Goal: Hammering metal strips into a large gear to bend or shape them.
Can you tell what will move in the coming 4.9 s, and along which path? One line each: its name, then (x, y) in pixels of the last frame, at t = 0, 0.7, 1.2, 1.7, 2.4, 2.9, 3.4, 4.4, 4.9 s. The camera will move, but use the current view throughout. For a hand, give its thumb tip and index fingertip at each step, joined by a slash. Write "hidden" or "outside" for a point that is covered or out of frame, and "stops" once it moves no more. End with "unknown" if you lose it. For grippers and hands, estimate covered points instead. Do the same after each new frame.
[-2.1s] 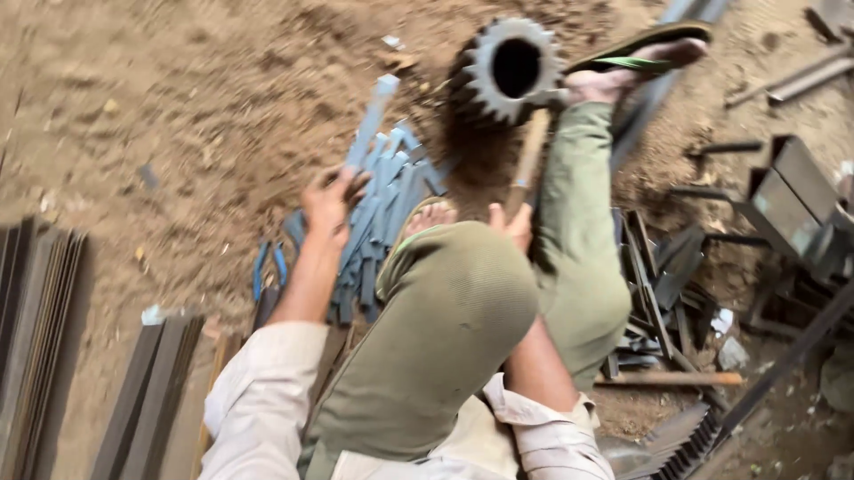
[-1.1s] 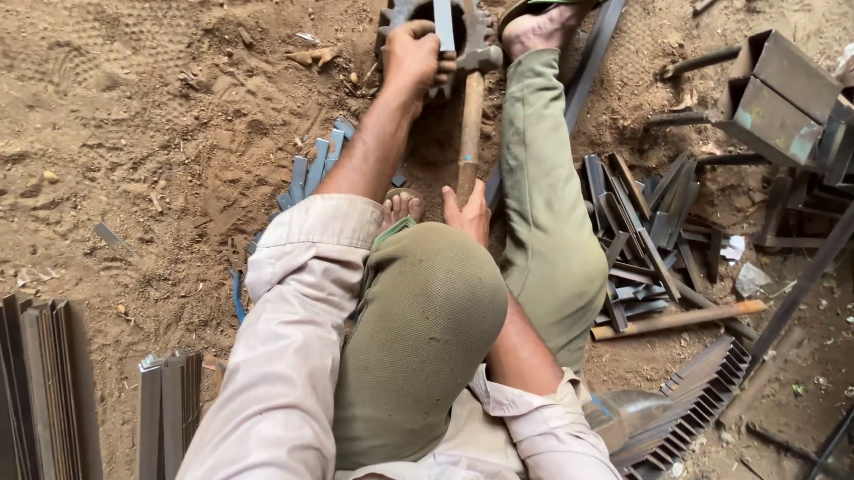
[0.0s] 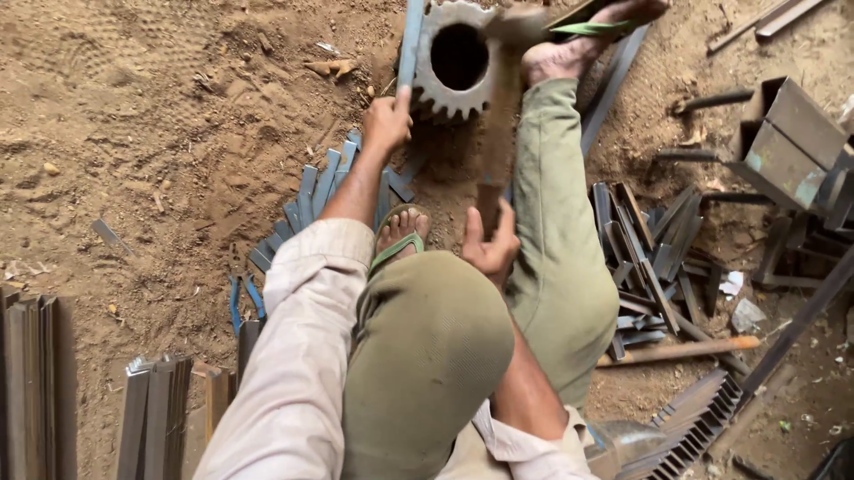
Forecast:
wooden-handled hammer: (500, 117) (660, 36) (488, 115) (498, 116) (487, 135) (480, 126) (489, 82) (464, 48) (468, 116)
blue-gray metal strip: (410, 51) (419, 64) (418, 65) outside (420, 53) (428, 55) (435, 37) (426, 45) (431, 43)
left hand: (404, 85)/(407, 120) (412, 97)/(408, 123) (415, 96)/(414, 103) (452, 0)/outside (427, 62)/(425, 70) (421, 84)/(421, 109) (425, 69)/(422, 93) (418, 78)/(415, 109) (426, 66)/(439, 87)
right hand: (472, 206)/(487, 196) (502, 140)/(528, 124) (483, 172)/(501, 153) (486, 184)/(509, 159) (464, 194)/(478, 196) (465, 178)/(473, 189) (448, 146)/(453, 150) (449, 121)/(470, 113) (459, 183)/(469, 184)

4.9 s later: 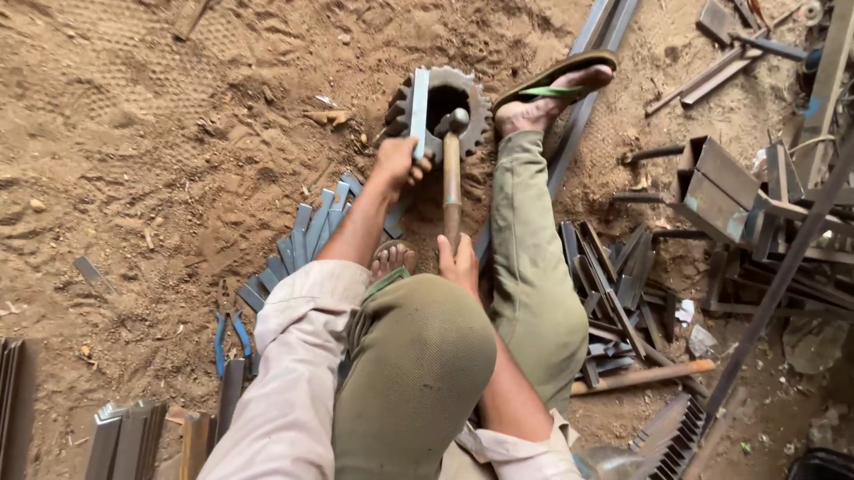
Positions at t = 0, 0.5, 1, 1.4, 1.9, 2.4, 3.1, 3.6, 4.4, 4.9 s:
wooden-handled hammer: (452, 180) (491, 166) (480, 124) (449, 137) (454, 139) (455, 207) (437, 181) (428, 157) (488, 153) (485, 178)
blue-gray metal strip: (419, 115) (412, 115) (409, 121) (411, 123) (411, 123) (415, 120) (404, 133) (395, 160) (295, 290) (295, 290)
blue-gray metal strip: (95, 277) (95, 277) (95, 277) (95, 277) (95, 277) (95, 277) (95, 277) (95, 277) (95, 277) (72, 283)
left hand: (414, 134)/(425, 152) (410, 145)/(402, 161) (408, 155)/(401, 175) (407, 160)/(400, 182) (407, 165)/(400, 183) (423, 124)/(428, 145) (405, 166)/(400, 185) (396, 187)/(390, 208) (288, 271)/(269, 258) (135, 303)/(121, 315)
right hand: (444, 239)/(452, 240) (469, 229)/(454, 231) (459, 197)/(455, 209) (447, 200)/(454, 206) (452, 198)/(453, 207) (446, 256)/(447, 273) (426, 237)/(440, 230) (425, 205)/(439, 204) (408, 243)/(419, 237) (444, 226)/(455, 229)

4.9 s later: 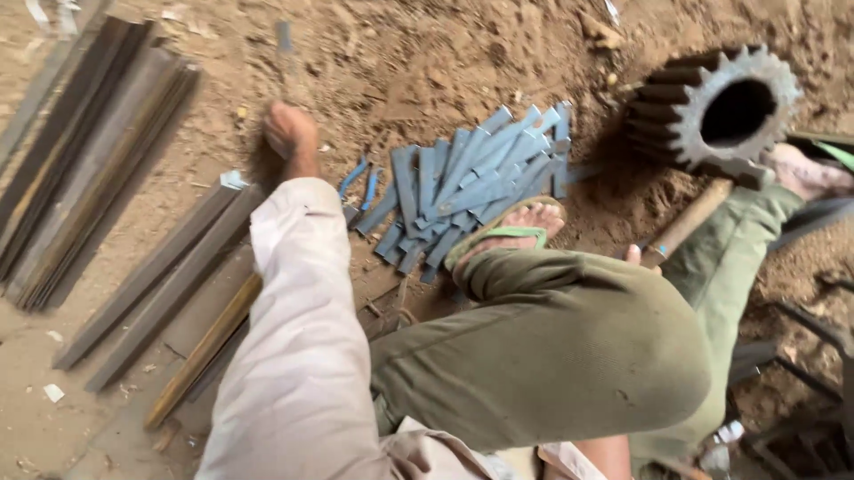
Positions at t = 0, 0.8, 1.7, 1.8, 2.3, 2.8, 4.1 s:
wooden-handled hammer: (690, 219) (654, 226) (666, 242) (666, 240) (662, 242) (662, 246) (666, 240)
blue-gray metal strip: (286, 69) (427, 146) (831, 192) (832, 188) (741, 158) (710, 160) (660, 200)
left hand: (304, 117)/(287, 120) (399, 183)/(392, 162) (732, 143)/(727, 151) (726, 144)/(723, 150) (632, 156)/(610, 152) (635, 170)/(617, 145) (596, 174)/(576, 183)
right hand: (612, 234)/(614, 243) (608, 254)/(611, 265) (616, 270)/(612, 281) (615, 269)/(610, 280) (612, 268)/(610, 280) stops

